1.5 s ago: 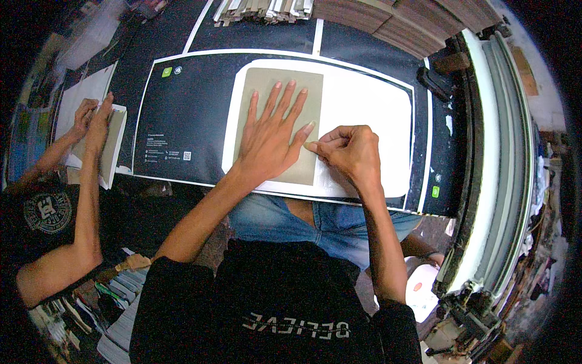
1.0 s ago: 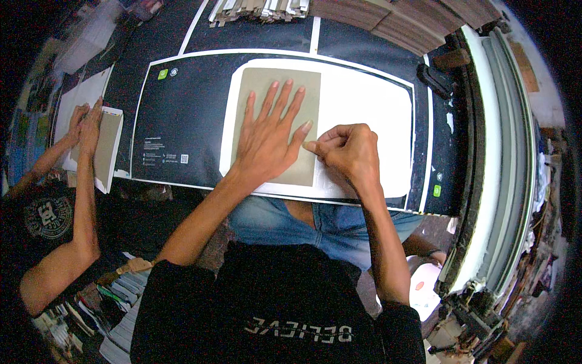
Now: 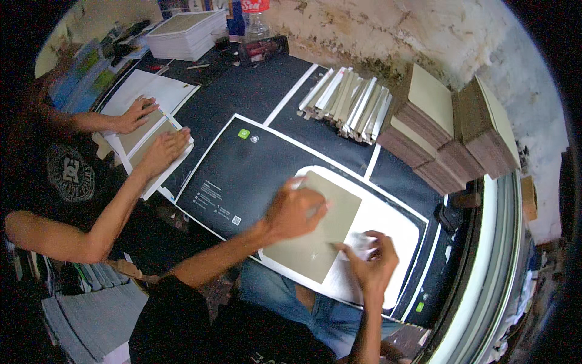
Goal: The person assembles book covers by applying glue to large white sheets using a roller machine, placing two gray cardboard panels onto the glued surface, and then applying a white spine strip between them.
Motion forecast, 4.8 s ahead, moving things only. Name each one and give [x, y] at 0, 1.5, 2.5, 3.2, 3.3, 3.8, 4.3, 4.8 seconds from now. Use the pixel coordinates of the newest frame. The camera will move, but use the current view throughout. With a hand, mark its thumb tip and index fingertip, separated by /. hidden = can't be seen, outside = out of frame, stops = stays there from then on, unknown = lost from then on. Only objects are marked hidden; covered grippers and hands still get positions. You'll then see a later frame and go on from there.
gray cardboard panel: [432, 99] [432, 99] [442, 91] [396, 204] [399, 210] [387, 247] [379, 257] [379, 256]
left hand: [323, 206]/[323, 194] [405, 123]/[406, 84] [386, 94]/[394, 87] [342, 215]/[340, 212] [349, 231]/[348, 223] [357, 256]/[362, 232] [340, 284]/[353, 243] [338, 282]/[354, 244]
right hand: [353, 243]/[371, 235] [423, 236]/[433, 227] [419, 268]/[428, 264] [368, 303]/[413, 293] [376, 302]/[415, 294] [394, 275]/[400, 273] [387, 285]/[399, 279] [388, 284]/[398, 281]

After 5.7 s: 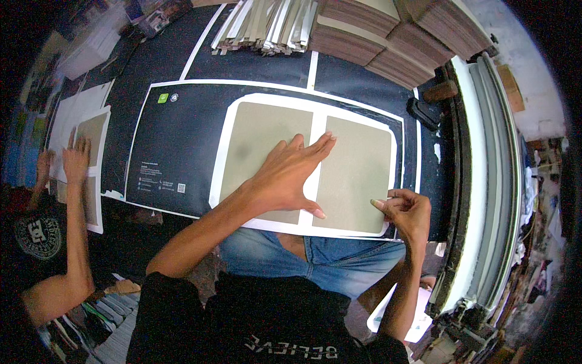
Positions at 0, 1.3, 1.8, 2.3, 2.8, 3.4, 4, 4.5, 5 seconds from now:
gray cardboard panel: [354, 175] [340, 171] [348, 174] stops
left hand: [319, 219]/[334, 139] [305, 210]/[323, 132] [287, 188]/[319, 125] [312, 191]/[322, 144] [302, 172]/[295, 133] [301, 174]/[301, 134] [218, 40]/[212, 45] [206, 47]/[203, 48] [215, 49]/[207, 48]
right hand: [377, 203]/[388, 199] [342, 215]/[371, 161] [443, 276]/[471, 274] [471, 302]/[481, 297] [325, 171]/[341, 137] stops

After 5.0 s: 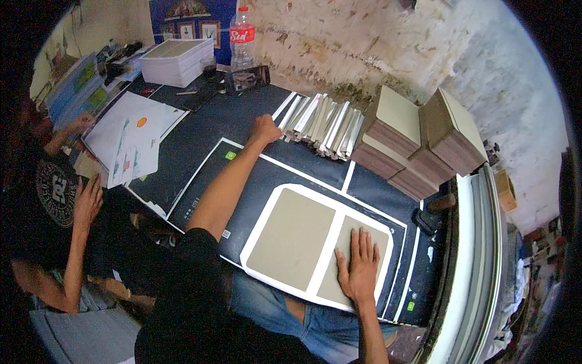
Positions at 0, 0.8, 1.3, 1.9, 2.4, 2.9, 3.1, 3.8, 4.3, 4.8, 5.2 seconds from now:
white spine strip: [286, 112] [272, 108] [365, 244] [323, 253] stops
left hand: [275, 129]/[269, 125] [271, 127]/[265, 124] [318, 274]/[319, 269] [322, 242]/[330, 219] [325, 252]/[335, 220] [323, 253]/[338, 219] [323, 253]/[338, 220] [323, 253]/[338, 220] [328, 253]/[337, 221] [333, 255]/[337, 220] [328, 250]/[333, 220]
right hand: [340, 254]/[357, 231] [335, 253]/[357, 229] [339, 268]/[337, 267] [316, 279]/[315, 281] [316, 276]/[314, 280] [323, 277]/[330, 280] [316, 283]/[327, 280] [313, 288]/[327, 281] [310, 293]/[327, 280] [330, 280]/[337, 272] [340, 275]/[344, 271]

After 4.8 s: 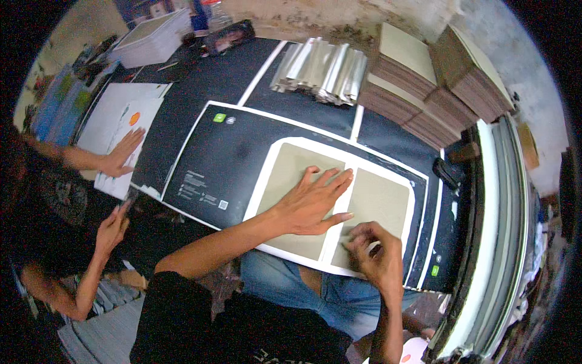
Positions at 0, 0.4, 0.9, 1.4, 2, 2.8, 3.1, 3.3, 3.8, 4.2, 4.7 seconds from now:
left hand: [345, 215]/[346, 174] [340, 209]/[341, 175] [390, 203]/[397, 175] [396, 185]/[400, 177] [388, 185]/[396, 183] [386, 207]/[400, 188] [388, 207]/[398, 189] [397, 191]/[408, 175] [400, 187]/[416, 175] [390, 200]/[406, 187] [392, 199]/[414, 178]
right hand: [344, 245]/[352, 235] [356, 238]/[360, 232] [401, 192]/[406, 185] [404, 190]/[404, 186] [406, 189]/[406, 184] [415, 189]/[416, 178] [413, 191]/[414, 184] [408, 194]/[408, 188] [406, 194]/[406, 189] [405, 193]/[406, 189] [414, 193]/[414, 185]

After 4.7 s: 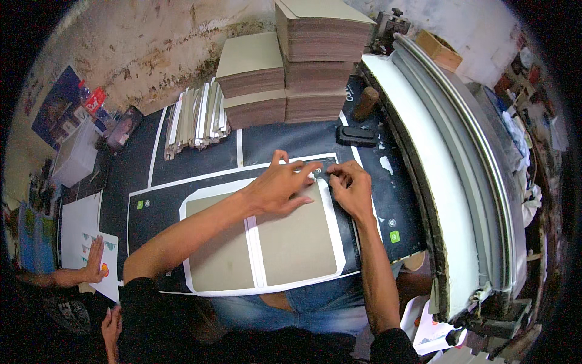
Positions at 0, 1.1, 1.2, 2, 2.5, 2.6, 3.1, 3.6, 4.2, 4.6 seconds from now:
left hand: [309, 196]/[319, 165] [308, 177]/[327, 153] [308, 177]/[327, 154] [302, 204]/[314, 172] [300, 202]/[309, 179] [303, 202]/[309, 180] [261, 200]/[249, 174] [209, 218]/[187, 193] [214, 216]/[193, 196] [213, 216]/[191, 189]
right hand: [333, 176]/[330, 169] [326, 182]/[326, 177] [325, 182]/[326, 177] [334, 183]/[332, 149] [320, 194]/[324, 151] [317, 196]/[319, 153] [302, 210]/[330, 156] [304, 215]/[296, 183] [244, 230]/[236, 216] [222, 215]/[216, 200]

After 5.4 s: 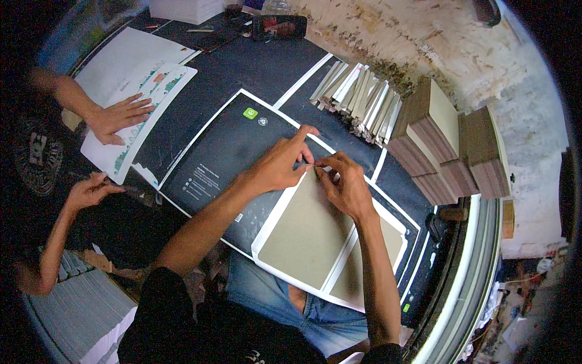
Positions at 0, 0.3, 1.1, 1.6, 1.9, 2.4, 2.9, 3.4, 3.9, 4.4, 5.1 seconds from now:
left hand: [307, 170]/[310, 158] [308, 168]/[314, 138] [308, 168]/[307, 124] [306, 167]/[306, 122] [303, 167]/[301, 124] [303, 165]/[301, 128] [305, 167]/[300, 125] [296, 149]/[294, 114] [301, 181]/[307, 143] [305, 183]/[313, 141] [304, 204]/[317, 156]
right hand: [323, 175]/[321, 165] [321, 175]/[320, 164] [318, 195]/[316, 175] [325, 174]/[319, 158] [323, 174]/[317, 163] [322, 174]/[317, 167] [321, 193]/[319, 180] [326, 176]/[315, 156] [323, 179]/[313, 167] [322, 192]/[313, 172] [318, 215]/[315, 193]

